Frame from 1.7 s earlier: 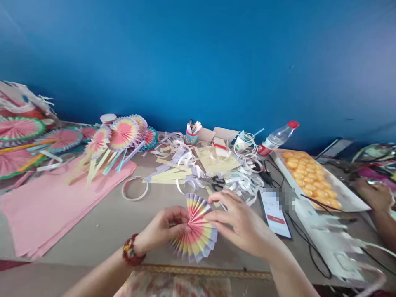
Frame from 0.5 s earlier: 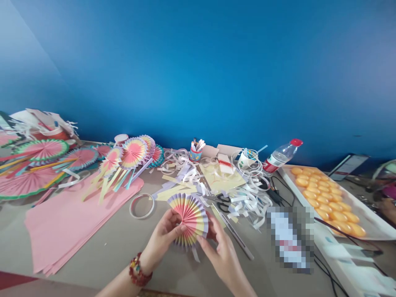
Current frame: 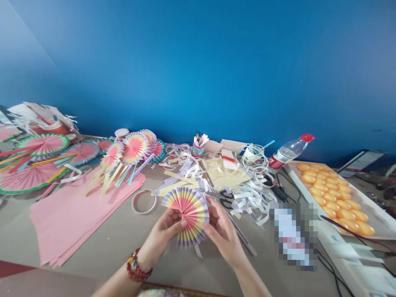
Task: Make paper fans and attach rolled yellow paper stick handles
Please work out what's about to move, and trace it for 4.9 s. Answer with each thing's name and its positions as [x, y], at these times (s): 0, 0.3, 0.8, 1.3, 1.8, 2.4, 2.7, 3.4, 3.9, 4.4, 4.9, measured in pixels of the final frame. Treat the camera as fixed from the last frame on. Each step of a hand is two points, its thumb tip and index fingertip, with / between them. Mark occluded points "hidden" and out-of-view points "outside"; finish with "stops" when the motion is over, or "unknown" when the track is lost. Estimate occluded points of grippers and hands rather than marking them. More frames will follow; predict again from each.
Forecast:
pink, yellow and lilac pleated paper fan: [187, 216] [183, 215] [174, 218] [167, 222] [180, 209] [187, 203] [182, 201] stops
roll of double-sided tape: [144, 201] [144, 201] [144, 201] [144, 201] [144, 201] [144, 201] [144, 201] [180, 193] [185, 195] [188, 194] [188, 198]
left hand: [187, 219]/[188, 209] [183, 217]/[184, 209] [169, 224]/[170, 215] [163, 225]/[161, 217] [176, 213]/[175, 206] [183, 213]/[182, 201] [159, 218]/[162, 209] [178, 206]/[180, 208] [186, 210]/[188, 212] [189, 212]/[190, 213] [183, 209]/[190, 209]
right hand: [205, 221]/[206, 197] [202, 223]/[199, 202] [199, 225]/[195, 211] [196, 208]/[193, 206] [235, 189]/[232, 190] [216, 190]/[210, 185] [216, 197]/[209, 193] [194, 216]/[192, 196] [198, 208]/[196, 201] [201, 210]/[203, 204] [208, 209]/[209, 215]

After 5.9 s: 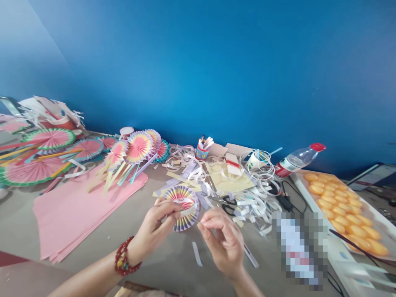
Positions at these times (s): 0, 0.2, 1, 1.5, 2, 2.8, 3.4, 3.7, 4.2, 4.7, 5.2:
pink, yellow and lilac pleated paper fan: [184, 207] [184, 207] [184, 207] [182, 208] [189, 211] [199, 229] [197, 224] [195, 220] [196, 218] [192, 219] [191, 220]
roll of double-sided tape: [178, 206] [177, 208] [152, 202] [155, 206] stops
short strip of double-sided tape: [200, 224] [199, 222] hidden hidden hidden hidden hidden [210, 191] [210, 188] [208, 197] [207, 206]
left hand: [177, 210]/[184, 214] [176, 211]/[181, 218] [159, 213]/[162, 204] [175, 218]/[179, 210] [173, 208]/[177, 203] [194, 214]/[195, 195] [196, 220]/[198, 201] [192, 224]/[193, 217] [190, 224]/[196, 208] [190, 223]/[195, 205] [189, 225]/[198, 212]
right hand: [205, 225]/[205, 230] [202, 224]/[202, 230] [205, 214]/[204, 194] [201, 219]/[198, 200] [209, 210]/[194, 193] [219, 225]/[201, 203] [221, 215]/[205, 195] [218, 206]/[207, 185] [219, 200]/[214, 183] [217, 229]/[209, 207] [217, 212]/[214, 192]

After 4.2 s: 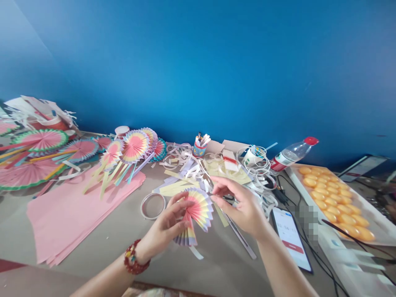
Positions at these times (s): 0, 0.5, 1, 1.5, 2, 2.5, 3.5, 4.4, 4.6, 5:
pink, yellow and lilac pleated paper fan: [194, 214] [191, 215] [190, 217] [189, 218] [189, 222] stops
short strip of double-sided tape: [207, 185] [206, 193] [205, 202] [199, 221] [201, 212] [201, 211] [201, 209] stops
right hand: [217, 196]/[211, 179] [215, 224]/[207, 202] [215, 208]/[212, 189] [211, 216]/[213, 222] [210, 205]/[213, 210] [210, 204]/[212, 208] [210, 202]/[210, 204] stops

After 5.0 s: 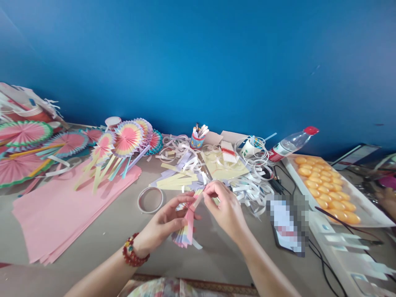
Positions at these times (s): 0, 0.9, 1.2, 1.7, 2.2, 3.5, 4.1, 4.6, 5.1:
short strip of double-sided tape: [198, 200] [198, 201] [198, 202] [200, 202] [201, 202] [203, 200] [210, 192] [210, 209] [203, 204]
right hand: [208, 193]/[209, 198] [208, 193]/[209, 199] [207, 193]/[209, 197] [208, 192]/[209, 196] [211, 192]/[211, 197] [213, 193]/[211, 196] [216, 192]/[218, 188] [225, 202]/[227, 206] [214, 197]/[216, 202]

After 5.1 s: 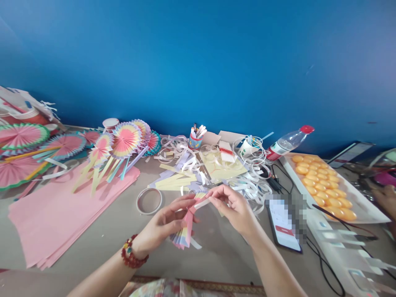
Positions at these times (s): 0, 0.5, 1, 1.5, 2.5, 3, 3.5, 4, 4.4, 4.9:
right hand: [212, 197]/[214, 202] [212, 196]/[214, 202] [210, 196]/[212, 200] [207, 197]/[210, 199] [207, 196]/[210, 201] [207, 195]/[209, 201] [206, 195]/[208, 200] [206, 196]/[207, 196] [205, 197]/[211, 186] [208, 194]/[201, 190]

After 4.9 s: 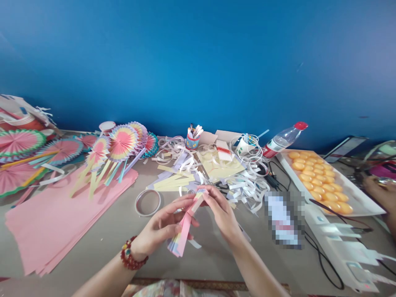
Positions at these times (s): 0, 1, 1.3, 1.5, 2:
pink, yellow and lilac pleated paper fan: [187, 222] [188, 223] [188, 224] [191, 218] [190, 212]
left hand: [181, 228]/[192, 202] [182, 230]/[193, 201] [182, 232]/[194, 206] [184, 227]/[193, 198] [185, 219]/[189, 194]
right hand: [205, 193]/[198, 189] [201, 200]/[197, 188] [210, 193]/[199, 191] [212, 209]/[210, 180] [202, 221]/[198, 219]

